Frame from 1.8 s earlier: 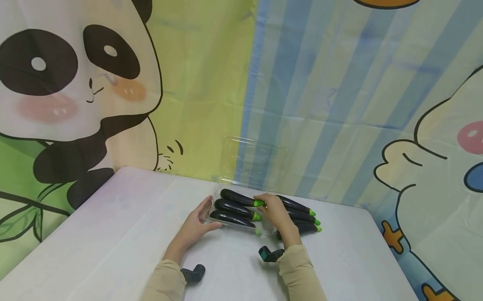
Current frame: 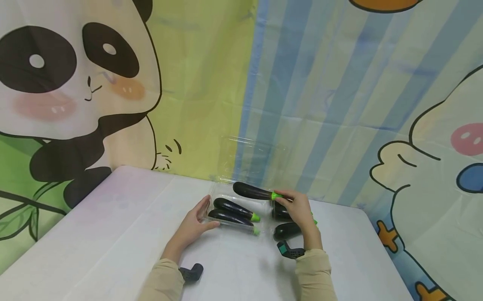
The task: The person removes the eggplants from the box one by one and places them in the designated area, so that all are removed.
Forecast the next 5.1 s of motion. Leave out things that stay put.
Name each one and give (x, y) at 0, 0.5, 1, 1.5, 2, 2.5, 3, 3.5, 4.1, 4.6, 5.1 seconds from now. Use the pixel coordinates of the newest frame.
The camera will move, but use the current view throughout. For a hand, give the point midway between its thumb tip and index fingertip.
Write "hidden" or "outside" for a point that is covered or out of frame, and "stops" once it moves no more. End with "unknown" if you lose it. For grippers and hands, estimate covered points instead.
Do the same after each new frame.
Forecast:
dark purple eggplant: (254, 192) (263, 190) (273, 188) (287, 191) (297, 200) (305, 210) (300, 216) (297, 216) stops
right hand: (273, 196) (283, 195) (295, 193) (310, 198) (322, 207) (327, 217) (322, 220) (319, 222) (319, 226) (319, 227) (316, 223)

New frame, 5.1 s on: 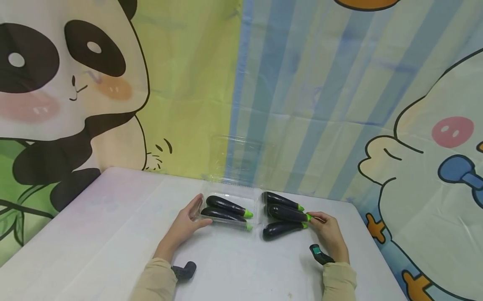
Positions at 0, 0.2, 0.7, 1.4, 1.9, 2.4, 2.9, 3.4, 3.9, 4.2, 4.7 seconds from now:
right hand: (308, 218) (307, 218) (308, 221) (308, 223) (306, 218) (305, 219) (305, 220) (307, 220) (307, 198) (291, 193) (255, 200)

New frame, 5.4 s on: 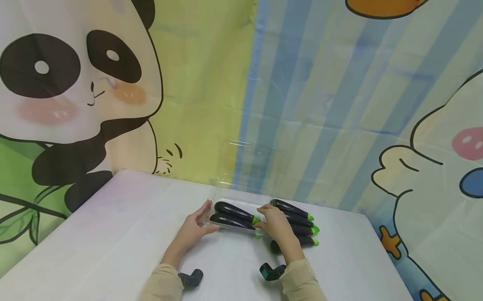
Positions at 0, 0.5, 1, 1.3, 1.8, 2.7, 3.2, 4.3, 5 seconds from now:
dark purple eggplant: (235, 212) (235, 211) (234, 211) (234, 210) (233, 210) (241, 209) (246, 208) (296, 208) (304, 211)
right hand: (254, 219) (250, 221) (250, 221) (249, 220) (248, 217) (257, 212) (266, 207) (322, 201) (331, 204)

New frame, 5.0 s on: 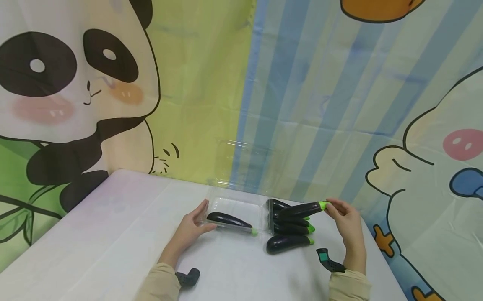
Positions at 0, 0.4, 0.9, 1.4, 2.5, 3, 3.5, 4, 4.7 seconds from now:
dark purple eggplant: (300, 211) (298, 211) (296, 213) (295, 216) (298, 225) (298, 226) (294, 227) (299, 230) (299, 230)
right hand: (326, 203) (324, 205) (319, 209) (316, 216) (320, 220) (317, 221) (312, 225) (316, 227) (319, 216)

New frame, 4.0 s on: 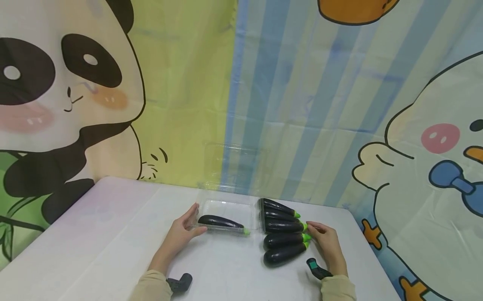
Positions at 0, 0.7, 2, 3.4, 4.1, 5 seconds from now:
right hand: (307, 225) (309, 214) (243, 222) (237, 222) (237, 213) (241, 211)

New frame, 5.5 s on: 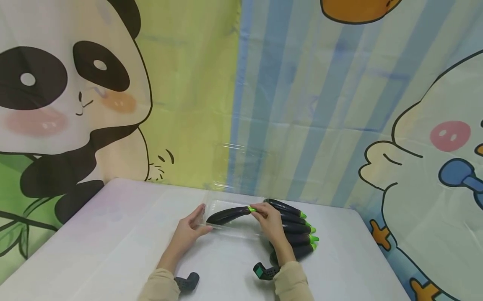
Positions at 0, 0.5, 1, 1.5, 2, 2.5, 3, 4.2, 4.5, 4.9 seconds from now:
slender dark purple eggplant: (229, 214) (229, 214) (229, 214) (227, 214) (231, 214) (227, 215) (232, 212) (283, 199) (292, 203) (304, 207)
right hand: (249, 210) (250, 209) (251, 209) (247, 212) (251, 210) (248, 215) (253, 210) (308, 205) (318, 208) (329, 210)

